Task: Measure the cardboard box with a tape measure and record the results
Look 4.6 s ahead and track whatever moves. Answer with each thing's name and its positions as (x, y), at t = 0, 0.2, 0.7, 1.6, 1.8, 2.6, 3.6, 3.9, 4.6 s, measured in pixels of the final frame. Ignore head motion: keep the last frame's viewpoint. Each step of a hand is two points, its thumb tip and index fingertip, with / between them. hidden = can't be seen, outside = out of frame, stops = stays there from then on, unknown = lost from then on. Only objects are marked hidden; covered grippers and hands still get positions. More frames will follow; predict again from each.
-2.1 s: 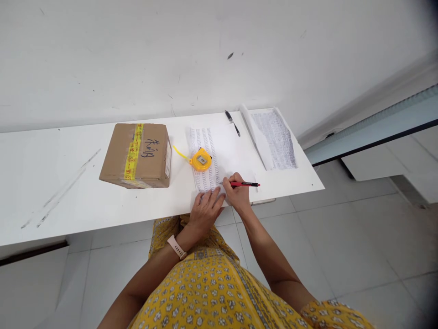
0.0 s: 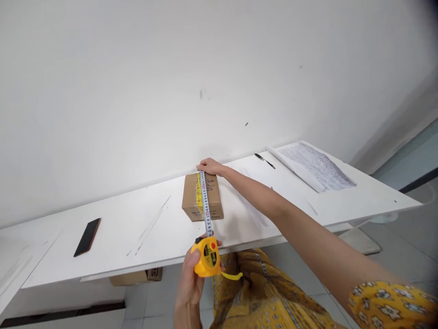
cardboard box with yellow tape: (202, 196) (202, 196) (202, 196) (202, 196) (202, 196) (202, 196) (202, 196) (198, 197) (194, 185)
yellow tape measure: (207, 257) (205, 264) (205, 262) (178, 189) (177, 191) (170, 206) (184, 255) (176, 233) (191, 204)
left hand: (198, 251)/(210, 238) (195, 254)/(207, 243) (197, 253)/(205, 237) (173, 182)/(175, 185) (172, 182)/(176, 185) (165, 199)/(168, 201) (180, 262)/(188, 232) (170, 234)/(174, 219) (190, 201)/(194, 193)
right hand: (196, 170)/(202, 172) (197, 173)/(200, 177) (198, 172)/(206, 178) (217, 194)/(224, 202) (215, 194)/(220, 199) (212, 190)/(217, 193) (216, 199)/(210, 188) (207, 203)/(201, 191) (195, 169)/(186, 164)

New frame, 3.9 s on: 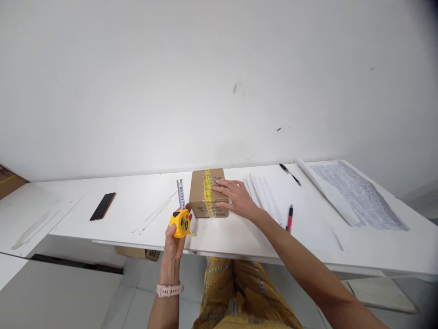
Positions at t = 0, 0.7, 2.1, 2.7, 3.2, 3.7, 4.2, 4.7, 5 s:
cardboard box with yellow tape: (208, 193) (206, 180) (206, 177) (203, 185) (205, 182) stops
yellow tape measure: (180, 223) (201, 199) (207, 212) (181, 236) (253, 285) (276, 235) (273, 195) (267, 196) (267, 196)
red and black pen: (289, 218) (289, 218) (289, 218) (289, 218) (289, 218) (289, 218) (320, 213) (339, 211) (326, 213)
left hand: (175, 222)/(181, 209) (200, 196)/(205, 189) (209, 212)/(209, 201) (179, 239)/(184, 220) (259, 307)/(259, 261) (290, 252)/(282, 211) (276, 200)/(280, 186) (293, 254)/(296, 241) (298, 251)/(298, 240)
right hand: (216, 202)/(212, 188) (212, 165)/(203, 158) (212, 161)/(202, 158) (213, 188)/(202, 182) (312, 214)/(288, 211) (318, 229)/(315, 246) (307, 209)/(296, 205) (315, 213)/(301, 217) (295, 218)/(295, 223)

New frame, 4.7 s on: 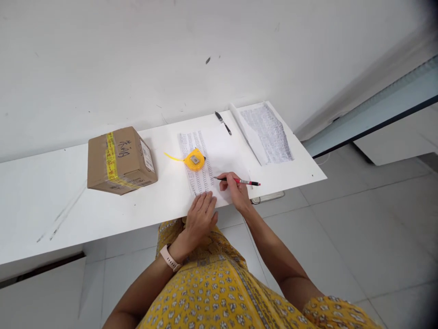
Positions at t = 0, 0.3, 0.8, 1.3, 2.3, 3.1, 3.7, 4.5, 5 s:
red and black pen: (238, 181) (236, 182) (233, 185) (231, 185) (231, 185) (231, 185) (231, 184) (231, 184) (209, 174)
right hand: (229, 174)/(220, 178) (215, 180)/(217, 184) (216, 183)/(221, 188) (214, 183)/(220, 189) (216, 183)/(222, 188) (216, 183)/(222, 188) (217, 182)/(222, 188) (218, 181)/(223, 187) (229, 165)/(219, 158)

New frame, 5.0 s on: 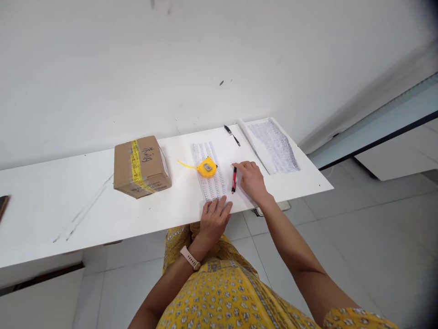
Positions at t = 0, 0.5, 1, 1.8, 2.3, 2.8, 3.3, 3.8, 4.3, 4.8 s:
yellow tape measure: (207, 168) (201, 178) (135, 230) (133, 259) (136, 244) (136, 244) (53, 210) (90, 179) (87, 188) (87, 187)
left hand: (229, 213)/(232, 203) (212, 220)/(203, 201) (138, 238)/(126, 212) (126, 259)/(146, 225) (129, 234)/(148, 223) (128, 237)/(145, 222) (41, 204)/(69, 187) (82, 172)/(94, 170) (78, 181)/(93, 179) (80, 185)/(97, 179)
right hand: (242, 172)/(231, 165) (199, 185)/(196, 168) (156, 207)/(146, 208) (120, 133)/(136, 140) (135, 162)/(134, 163) (132, 159)/(137, 159) (151, 147)/(165, 156) (142, 173)/(155, 177) (144, 175)/(158, 176) (150, 173)/(158, 179)

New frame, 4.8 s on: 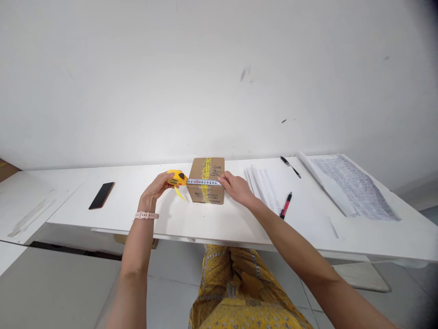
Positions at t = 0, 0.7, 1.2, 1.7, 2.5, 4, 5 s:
cardboard box with yellow tape: (207, 180) (205, 179) (206, 167) (209, 168) (209, 163) (206, 159) (205, 171)
yellow tape measure: (177, 178) (176, 227) (193, 187) (202, 160) (204, 148) (204, 193) (202, 219)
left hand: (176, 176)/(182, 175) (174, 232)/(184, 213) (194, 190)/(197, 176) (204, 160)/(207, 156) (205, 137)/(206, 140) (207, 190)/(208, 186) (196, 211)/(203, 209)
right hand: (220, 178)/(225, 184) (212, 195)/(206, 175) (210, 162)/(206, 153) (211, 157)/(203, 149) (209, 141)/(202, 141) (206, 140)/(206, 145) (206, 157)/(203, 159)

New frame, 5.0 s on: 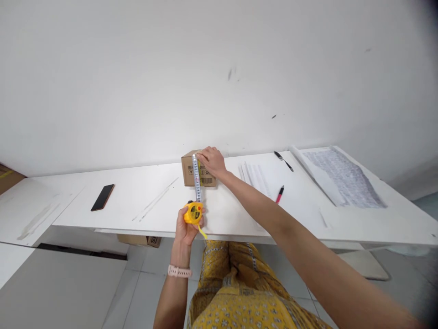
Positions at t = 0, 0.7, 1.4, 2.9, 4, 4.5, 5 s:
yellow tape measure: (194, 214) (224, 259) (273, 187) (262, 176) stops
red and black pen: (279, 196) (279, 196) (279, 196) (305, 207) stops
left hand: (189, 207)/(196, 205) (225, 275)/(228, 242) (279, 201)/(270, 167) (275, 233)/(285, 223) stops
right hand: (198, 155)/(195, 157) (280, 186)/(263, 186) (298, 190)/(293, 188) (281, 202)/(285, 206) (282, 205)/(290, 212) stops

